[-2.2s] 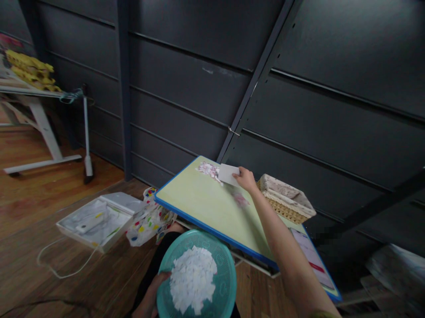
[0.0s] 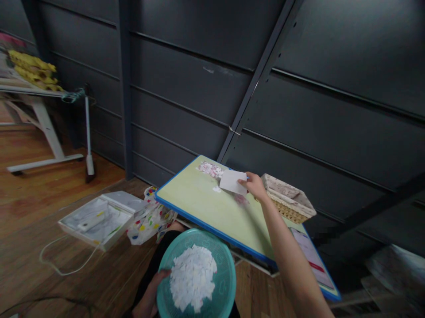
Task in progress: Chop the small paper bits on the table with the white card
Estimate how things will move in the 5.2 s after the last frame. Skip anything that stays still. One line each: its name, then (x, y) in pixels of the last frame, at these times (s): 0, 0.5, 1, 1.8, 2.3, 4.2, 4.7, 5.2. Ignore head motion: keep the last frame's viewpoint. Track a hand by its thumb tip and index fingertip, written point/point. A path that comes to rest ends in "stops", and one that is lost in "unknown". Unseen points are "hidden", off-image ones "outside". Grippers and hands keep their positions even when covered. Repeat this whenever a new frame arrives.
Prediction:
white card: (233, 182) (230, 181) (228, 182) (233, 183) (235, 187) (227, 189) (236, 196) (229, 205)
small clump of white paper bits: (216, 189) (216, 189) (216, 189) (216, 189) (216, 189) (215, 197) stops
right hand: (239, 181)/(239, 179) (237, 181)/(237, 178) (234, 181)/(234, 179) (238, 183)/(238, 180) (241, 187)/(241, 185) (234, 189)/(234, 187) (244, 199)/(244, 200) (239, 215)/(235, 212)

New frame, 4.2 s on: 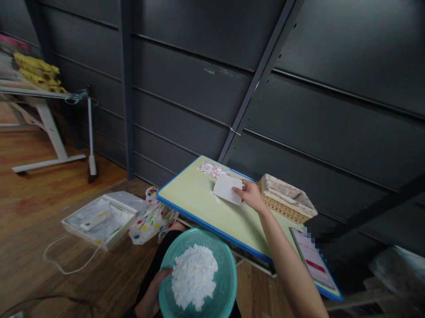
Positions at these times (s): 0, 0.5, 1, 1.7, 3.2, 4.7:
white card: (228, 189) (237, 196) (230, 205) (226, 227) (227, 187) (234, 198)
small clump of white paper bits: (216, 197) (219, 199) (218, 199) (211, 222) hidden hidden
right hand: (235, 189)/(235, 187) (245, 199)/(245, 200) (240, 215)/(236, 212) (240, 238)/(233, 233) (237, 190)/(237, 189) (242, 201)/(244, 205)

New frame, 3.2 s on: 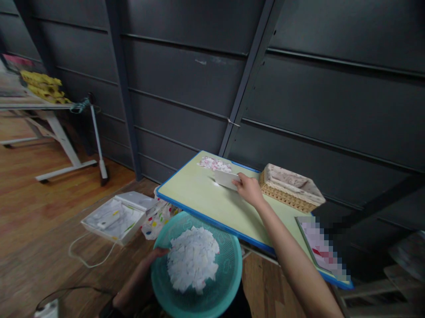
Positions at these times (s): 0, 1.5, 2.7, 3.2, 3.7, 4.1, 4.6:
white card: (227, 180) (233, 191) (224, 210) (230, 217) (238, 174) (234, 177) (241, 211)
right hand: (237, 182)/(238, 181) (241, 193)/(243, 197) (235, 216)/(232, 218) (240, 224)/(234, 222) (247, 177)/(249, 180) (243, 180)/(244, 181) (253, 218)/(254, 222)

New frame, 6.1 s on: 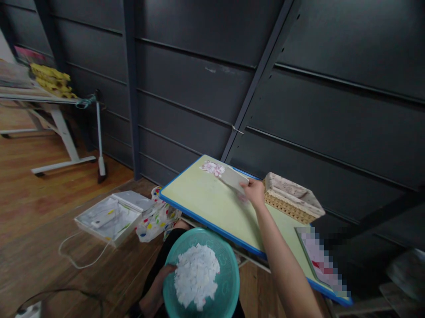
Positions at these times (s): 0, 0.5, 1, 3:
right hand: (241, 183)/(240, 184) (248, 180)/(249, 178) (247, 182)/(248, 180) (246, 183)/(248, 185)

